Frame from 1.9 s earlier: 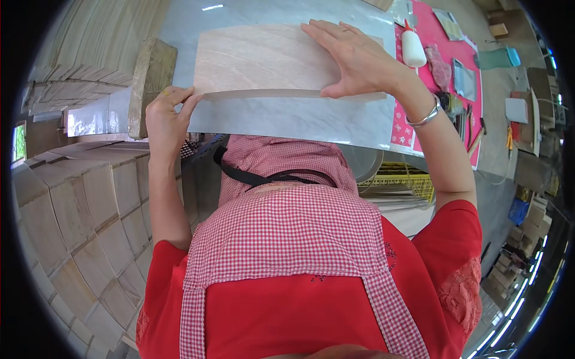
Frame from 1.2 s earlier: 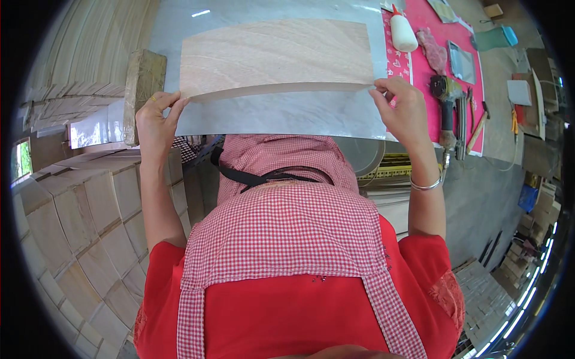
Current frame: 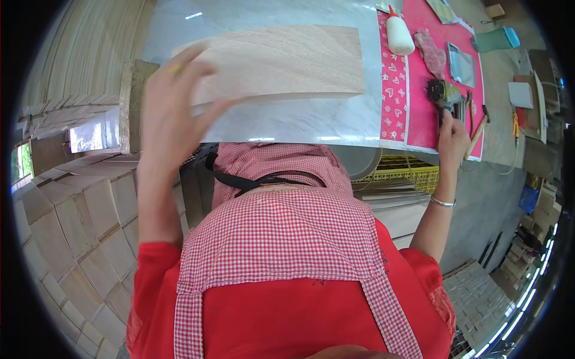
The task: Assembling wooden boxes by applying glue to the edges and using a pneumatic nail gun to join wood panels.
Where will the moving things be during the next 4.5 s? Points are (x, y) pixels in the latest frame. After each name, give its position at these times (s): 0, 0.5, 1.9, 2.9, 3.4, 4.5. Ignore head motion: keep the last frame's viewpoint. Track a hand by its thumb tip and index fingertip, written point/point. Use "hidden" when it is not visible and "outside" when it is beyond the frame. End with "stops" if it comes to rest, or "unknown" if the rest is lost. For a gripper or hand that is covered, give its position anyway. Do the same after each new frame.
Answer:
long open wooden box: (272, 63) (261, 61) (263, 58) (272, 61) (277, 61) (286, 34)
yellow pneumatic nail gun: (446, 99) (445, 96) (415, 113) (401, 101) (393, 93) (313, 95)
left hand: (226, 101)/(207, 73) (343, 89)/(339, 46) (342, 84)/(340, 41) (240, 100)/(219, 61) (236, 112)/(217, 71) (241, 103)/(225, 51)
right hand: (440, 116)/(444, 114) (438, 113)/(455, 107) (403, 127)/(412, 131) (394, 125)/(404, 124) (387, 122)/(397, 122) (329, 137)/(349, 129)

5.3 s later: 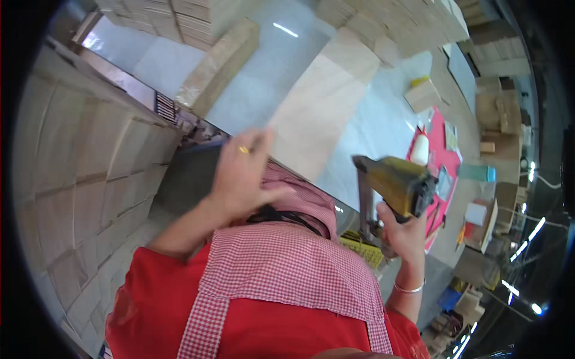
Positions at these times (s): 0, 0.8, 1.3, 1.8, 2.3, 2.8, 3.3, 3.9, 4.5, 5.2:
long open wooden box: (322, 103) (340, 113) (340, 121) (340, 123) (340, 124) (336, 129) (339, 134) (338, 134) (362, 145) (357, 144)
yellow pneumatic nail gun: (397, 188) (393, 208) (391, 206) (399, 195) (401, 197) (424, 196) (422, 208) (421, 207) (410, 200) (409, 200)
left hand: (289, 187)/(274, 130) (313, 30)/(309, 26) (315, 28)/(311, 24) unknown
right hand: (379, 204)/(388, 194) (377, 221)/(384, 210) (373, 216)/(383, 207) (383, 208)/(390, 201) (386, 210)/(391, 205) (408, 207)/(412, 207) (409, 215)/(411, 218) (407, 215)/(408, 219) (394, 209)/(397, 214) (392, 208)/(394, 211)

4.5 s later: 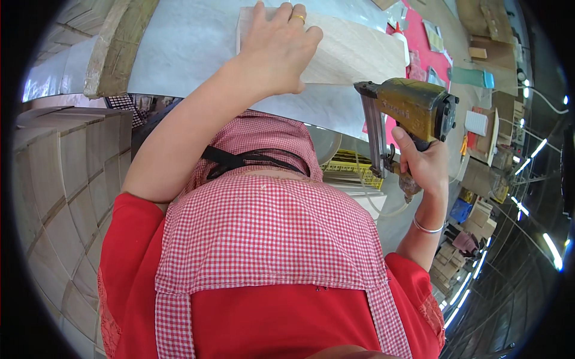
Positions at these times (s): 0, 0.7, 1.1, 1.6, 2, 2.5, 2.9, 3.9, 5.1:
long open wooden box: (332, 52) (324, 51) (308, 46) (304, 42) (306, 41) (288, 33) (274, 38) (315, 46) (238, 9)
yellow pneumatic nail gun: (411, 113) (408, 112) (332, 108) (298, 104) (296, 103) (261, 43) (247, 34) (435, 106) hidden
left hand: (291, 76)/(306, 34) (296, 82)/(309, 15) (257, 89)/(259, 16) (259, 87)/(265, 16) (264, 88)/(258, 12) (270, 93)/(248, 9) (261, 98)/(222, 16) (253, 78)/(222, 21) (222, 74)/(191, 41)
right hand: (395, 127)/(398, 132) (392, 126)/(395, 129) (338, 136)/(347, 118) (312, 137)/(324, 123) (314, 133)/(327, 122) (303, 83)/(322, 86) (300, 74)/(321, 70) (421, 121)/(434, 113) (273, 74)/(269, 56)

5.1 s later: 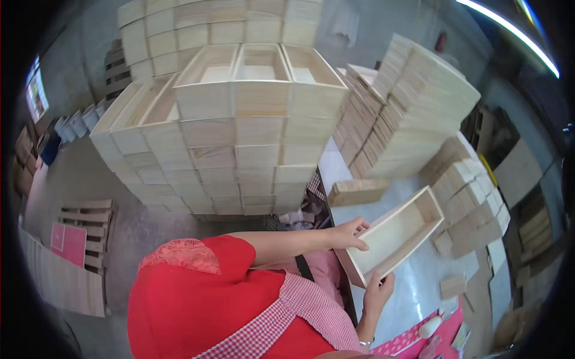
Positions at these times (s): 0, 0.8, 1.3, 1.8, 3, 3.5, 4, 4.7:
long open wooden box: (395, 236) (154, 77) (166, 89) hidden hidden hidden hidden hidden
long wooden side panel: hidden hidden hidden hidden (433, 55) (445, 46) (459, 190) (371, 216)
small square wooden end panel: hidden hidden hidden hidden (457, 304) (448, 318) (435, 310) (395, 313)
left hand: (368, 250)/(370, 228) (125, 89)/(129, 85) (143, 82)/(144, 84) (187, 120)/(192, 109) (447, 55)/(423, 36) (432, 53)/(416, 26) (435, 182)/(457, 154) (350, 224)/(372, 209)
right hand: (376, 273)/(381, 267) (360, 231)/(371, 213) (347, 246)/(360, 228) (405, 271)/(419, 270) (450, 294)/(461, 315) (437, 309)/(453, 327) (420, 301)/(444, 317) (381, 309)/(408, 311)

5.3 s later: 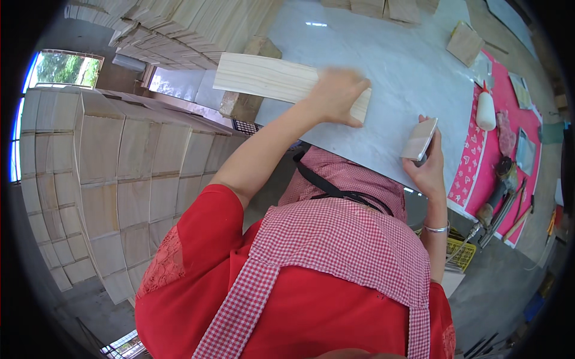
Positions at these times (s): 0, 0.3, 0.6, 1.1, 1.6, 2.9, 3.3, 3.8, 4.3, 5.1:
yellow pneumatic nail gun: (504, 178) (504, 178) (504, 178) (504, 178) (504, 178) (504, 178) (504, 178) (504, 178) (504, 178) (519, 171)
long wooden side panel: (292, 83) (291, 87) (286, 92) (315, 100) (323, 96) (328, 97) (327, 97) (328, 97) (326, 98) (316, 92)
small square wooden end panel: (420, 140) (405, 136) (406, 137) (396, 131) (388, 122) (387, 125) (385, 126) (385, 123) (389, 123) hidden
left hand: (359, 125)/(368, 84) (370, 132)/(385, 106) (368, 127)/(386, 126) (369, 150)/(393, 101) (373, 138)/(395, 93) (372, 140)/(393, 95) (370, 141)/(392, 95) (370, 143)/(390, 96) (371, 142)/(390, 95) (388, 134)/(400, 90)
right hand: (407, 156)/(428, 118) (395, 156)/(412, 113) (397, 157)/(414, 113) (389, 152)/(404, 108) (377, 146)/(392, 103) (374, 147)/(390, 102) (376, 146)/(390, 101) (375, 142)/(382, 104) (418, 137)/(440, 114) (503, 191)/(511, 191)

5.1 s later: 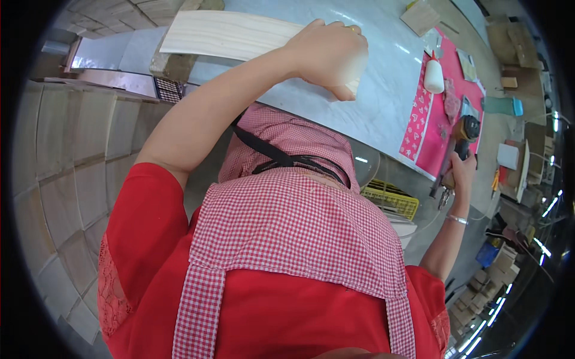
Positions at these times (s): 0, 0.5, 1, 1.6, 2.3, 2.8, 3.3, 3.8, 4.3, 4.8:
yellow pneumatic nail gun: (465, 135) (426, 108) (422, 98) (429, 66) (423, 52) (443, 71) (458, 146) stops
long wooden side panel: (265, 43) (273, 40) (272, 41) (268, 44) (269, 46) (271, 45) (293, 27) (309, 58) (284, 73) (290, 74)
left hand: (344, 90)/(360, 47) (347, 93)/(363, 51) (347, 92)/(364, 50) (348, 91)/(356, 48) (349, 95)/(352, 53) (350, 91)/(356, 42) (318, 18)/(299, 10) (283, 48)/(287, 46) (259, 73)/(262, 69) (266, 103)/(267, 103)
right hand: (450, 151)/(457, 151) (425, 138)/(437, 108) (421, 131)/(429, 106) (429, 101)/(435, 80) (425, 87)/(429, 68) (434, 96)/(442, 86) (445, 164)/(460, 154) (438, 86)/(447, 84) (342, 50)/(339, 34) (423, 33)/(436, 42)

